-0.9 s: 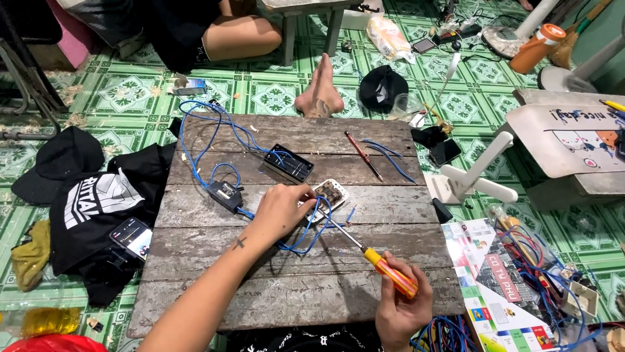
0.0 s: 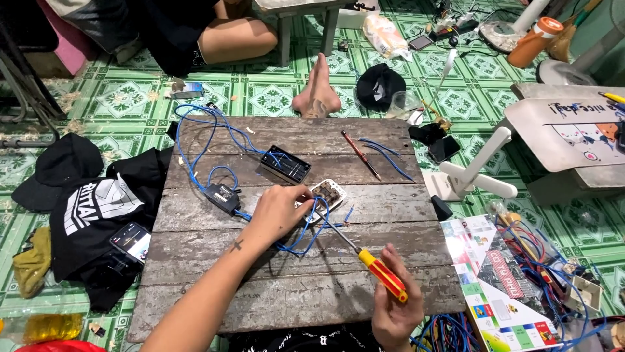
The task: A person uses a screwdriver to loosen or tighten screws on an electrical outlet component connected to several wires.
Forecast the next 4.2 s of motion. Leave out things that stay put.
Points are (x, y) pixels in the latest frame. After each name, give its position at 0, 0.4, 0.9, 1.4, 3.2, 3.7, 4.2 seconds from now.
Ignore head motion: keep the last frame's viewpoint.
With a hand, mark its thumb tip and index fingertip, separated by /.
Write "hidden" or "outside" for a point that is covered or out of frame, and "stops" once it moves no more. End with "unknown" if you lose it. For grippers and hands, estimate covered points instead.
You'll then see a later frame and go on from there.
red and yellow screwdriver: (372, 264) (370, 264) (364, 268) (375, 264) hidden hidden (367, 244)
right hand: (378, 286)/(400, 266) (377, 283)/(411, 276) (371, 291)/(402, 288) (383, 284)/(395, 277) unknown

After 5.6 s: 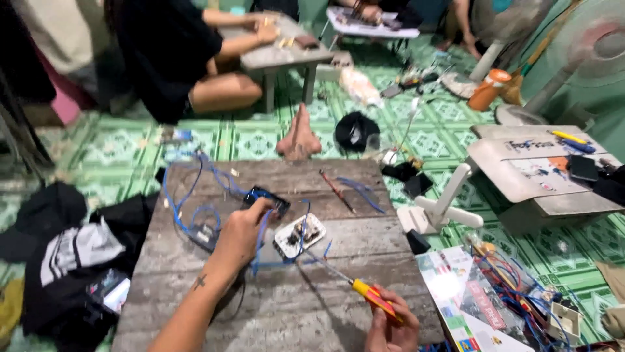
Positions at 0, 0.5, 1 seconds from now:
red and yellow screwdriver: (365, 290) (386, 288) (405, 281)
blue wire with black switch module: (206, 235) (208, 241) (215, 247)
left hand: (274, 215)/(270, 212) (206, 184)/(204, 182) (225, 204)/(234, 194)
right hand: (381, 307)/(390, 303) (400, 302)/(411, 292) (420, 289)/(432, 278)

